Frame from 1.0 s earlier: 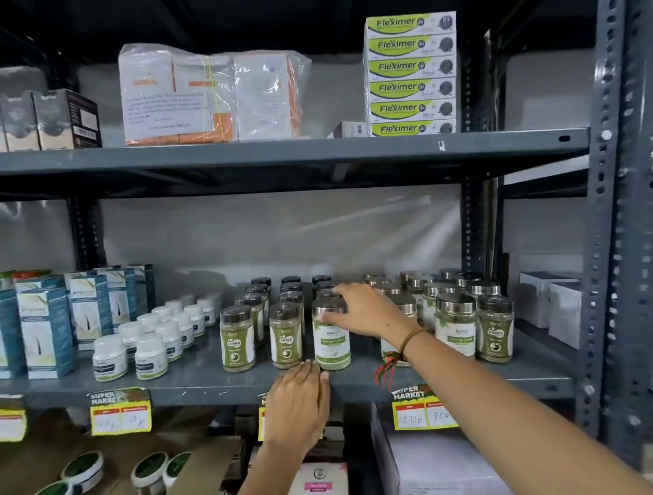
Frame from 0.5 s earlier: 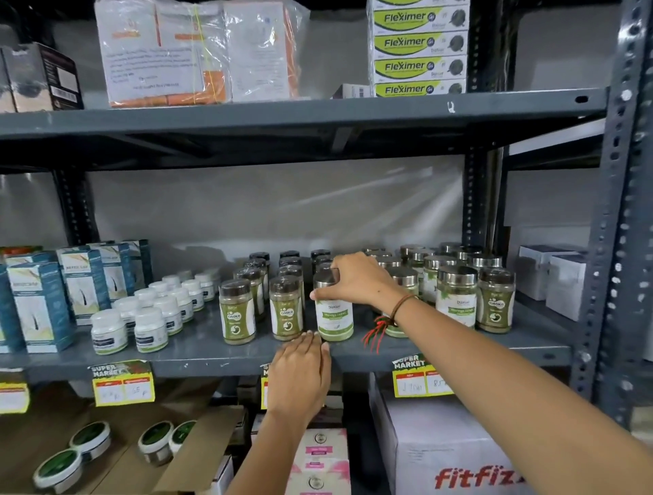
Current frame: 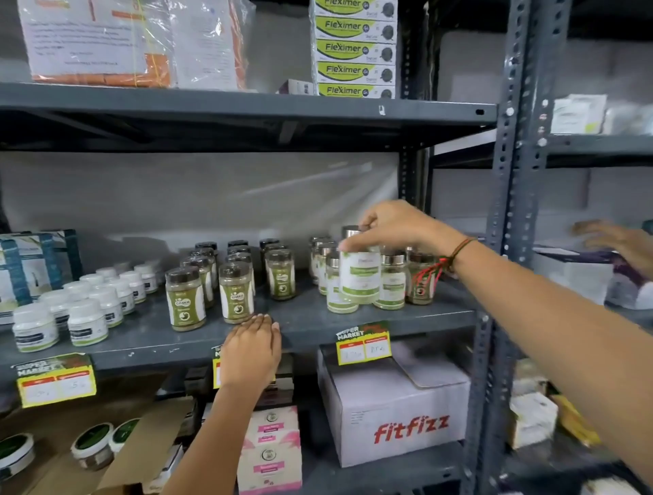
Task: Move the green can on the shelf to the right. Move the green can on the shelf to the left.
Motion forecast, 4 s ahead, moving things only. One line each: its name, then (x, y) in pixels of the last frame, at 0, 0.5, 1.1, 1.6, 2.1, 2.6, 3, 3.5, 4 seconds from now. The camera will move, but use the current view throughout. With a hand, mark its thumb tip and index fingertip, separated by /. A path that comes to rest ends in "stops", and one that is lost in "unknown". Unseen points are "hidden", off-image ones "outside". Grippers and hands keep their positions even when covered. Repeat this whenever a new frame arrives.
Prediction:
silver-lidded jar with white and green label: (360, 267) (464, 275) (456, 279) stops
dark-lidded jar with olive green label: (421, 278) (421, 278) (421, 278) (421, 278) (421, 266) (365, 206) (296, 265) (285, 285) (286, 285)
right hand: (338, 246)/(374, 238) (436, 265)/(467, 246) (435, 268)/(455, 249) (413, 250)/(417, 235) (412, 264)/(410, 240) (363, 209)/(360, 181) (293, 263)/(288, 239) (279, 279)/(275, 257) (282, 266)/(283, 235)

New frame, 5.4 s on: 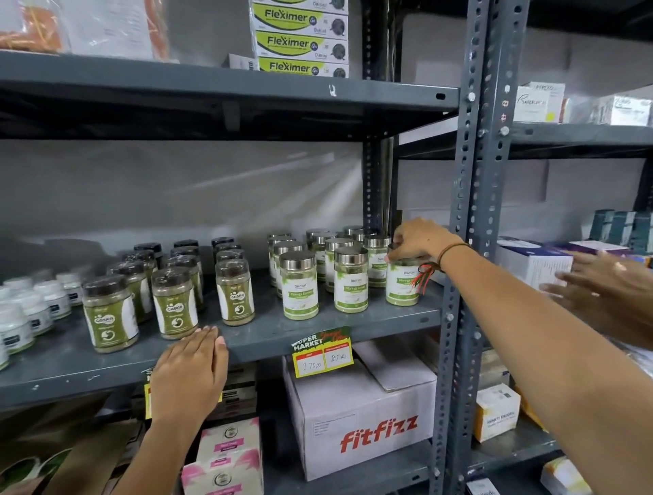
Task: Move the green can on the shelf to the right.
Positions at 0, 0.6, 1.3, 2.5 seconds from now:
right hand: (385, 260)/(401, 250) (359, 240)/(373, 227) (336, 266)/(344, 253) (215, 282)/(227, 261)

